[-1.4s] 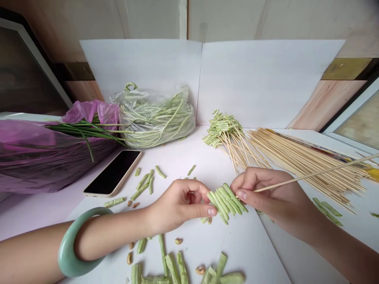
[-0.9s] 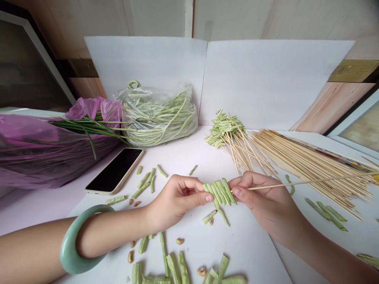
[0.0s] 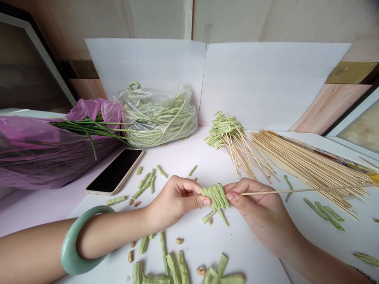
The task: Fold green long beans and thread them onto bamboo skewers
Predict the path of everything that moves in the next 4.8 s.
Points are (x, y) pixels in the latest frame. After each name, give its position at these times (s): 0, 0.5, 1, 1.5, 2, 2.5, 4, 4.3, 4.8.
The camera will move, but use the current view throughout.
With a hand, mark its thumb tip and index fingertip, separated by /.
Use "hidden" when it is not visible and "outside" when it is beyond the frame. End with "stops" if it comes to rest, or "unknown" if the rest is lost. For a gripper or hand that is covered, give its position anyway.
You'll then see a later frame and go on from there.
bamboo skewer loaded with green bean pieces: (220, 196) (220, 197) (220, 190) (202, 165) (192, 160) (194, 167) (200, 183) (201, 184) (202, 181)
left hand: (218, 204)/(212, 206) (218, 204)/(210, 207) (217, 195)/(208, 201) (195, 166)/(192, 172) (183, 159)/(181, 163) (197, 168)/(194, 172) (208, 189)/(204, 191) (210, 189)/(204, 193) (207, 180)/(205, 186)
right hand: (225, 192)/(233, 202) (225, 194)/(232, 203) (227, 186)/(229, 193) (280, 143)/(286, 148) (267, 158)/(272, 154) unknown

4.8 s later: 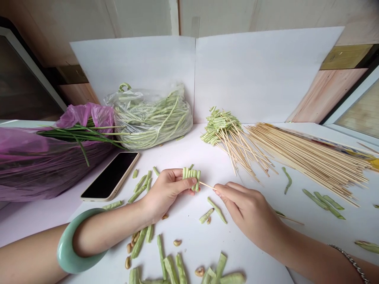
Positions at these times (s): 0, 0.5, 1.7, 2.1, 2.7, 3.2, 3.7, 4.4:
left hand: (201, 179)/(199, 185) (193, 168)/(189, 171) (198, 177)/(191, 176) (198, 175)/(193, 176) (189, 163)/(191, 170) (194, 167)/(191, 173) (199, 174)/(192, 179) (198, 176)/(192, 180)

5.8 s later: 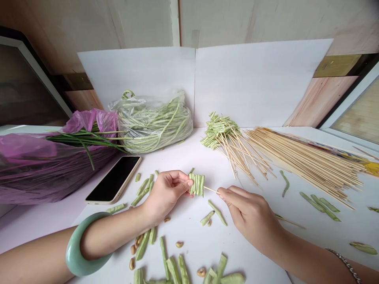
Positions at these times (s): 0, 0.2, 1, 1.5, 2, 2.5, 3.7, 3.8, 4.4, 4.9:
left hand: (203, 182)/(193, 187) (203, 181)/(193, 187) (202, 181)/(200, 185) (202, 183)/(201, 185) (202, 182)/(200, 187) (204, 184)/(200, 185) (211, 195)/(204, 197) (211, 195)/(204, 197) (201, 179)/(197, 185) (205, 185)/(198, 191)
right hand: (232, 196)/(218, 199) (232, 195)/(218, 200) (228, 193)/(218, 198) (228, 193)/(218, 200) (228, 192)/(218, 200) (228, 193)/(215, 197) (223, 198)/(214, 203) (223, 197)/(213, 202) (227, 195)/(218, 203) (225, 195)/(216, 203)

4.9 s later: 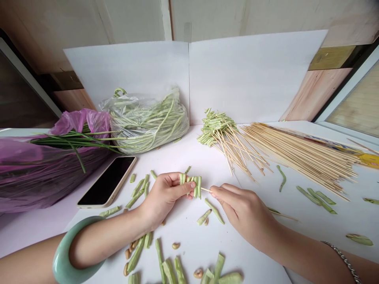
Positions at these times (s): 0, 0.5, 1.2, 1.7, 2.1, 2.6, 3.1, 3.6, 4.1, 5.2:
left hand: (200, 183)/(194, 190) (193, 172)/(189, 178) (195, 175)/(192, 181) (193, 172)/(190, 182) (195, 173)/(192, 185) (202, 183)/(196, 187) (203, 189)/(195, 190) (205, 194)/(195, 191) (204, 193)/(188, 192) (207, 199)/(190, 194)
right hand: (222, 193)/(213, 201) (223, 190)/(214, 197) (223, 190)/(214, 197) (224, 191)/(215, 198) (224, 191)/(214, 198) (223, 191)/(213, 197) (220, 193)/(210, 196) (220, 197)/(208, 195) (222, 196)/(208, 197) (222, 199)/(207, 200)

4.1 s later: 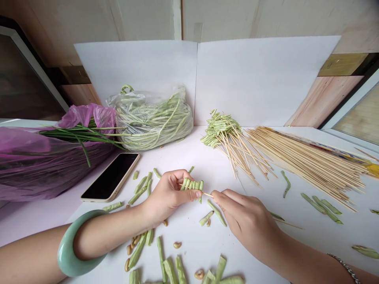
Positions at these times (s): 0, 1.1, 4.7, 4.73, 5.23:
left hand: (209, 194)/(192, 192) (211, 200)/(194, 194) (194, 172)/(190, 177) stops
right hand: (226, 198)/(211, 198) (226, 201)/(210, 202) (282, 158)/(286, 157) (283, 160)/(287, 160) (285, 165)/(288, 163)

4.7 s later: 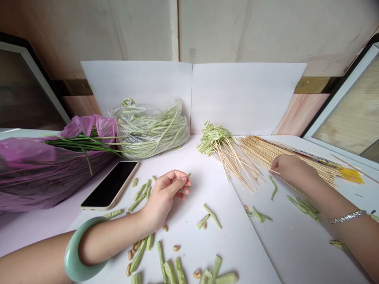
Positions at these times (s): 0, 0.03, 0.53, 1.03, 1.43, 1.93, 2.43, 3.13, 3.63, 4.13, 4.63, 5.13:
bare bamboo skewer: hidden hidden hidden hidden (297, 132) (282, 141) (288, 155) (269, 152) (269, 177) (255, 202) (251, 213) (249, 216)
short green bean piece: hidden hidden hidden hidden (185, 187) (185, 187) (185, 187) (190, 184) (194, 180) (198, 190) stops
left hand: (191, 177)/(188, 182) (191, 177)/(188, 182) (190, 177)/(187, 182) (190, 177)/(187, 181) (184, 174)/(181, 174) (179, 186)/(185, 169) (175, 193)/(175, 194) (181, 187)/(187, 175) (195, 184)/(195, 192) (203, 191)/(204, 192) (202, 192)/(203, 193) (201, 193)/(203, 195)
right hand: (269, 164)/(273, 163) (270, 166)/(273, 165) (272, 170)/(275, 169) (273, 158)/(279, 160) (296, 138)/(288, 131) (277, 141)/(278, 133) (282, 149)/(277, 160) (243, 166)/(267, 185) (239, 170)/(232, 185) (226, 197)/(218, 199) (223, 206)/(213, 204) (223, 207)/(210, 202)

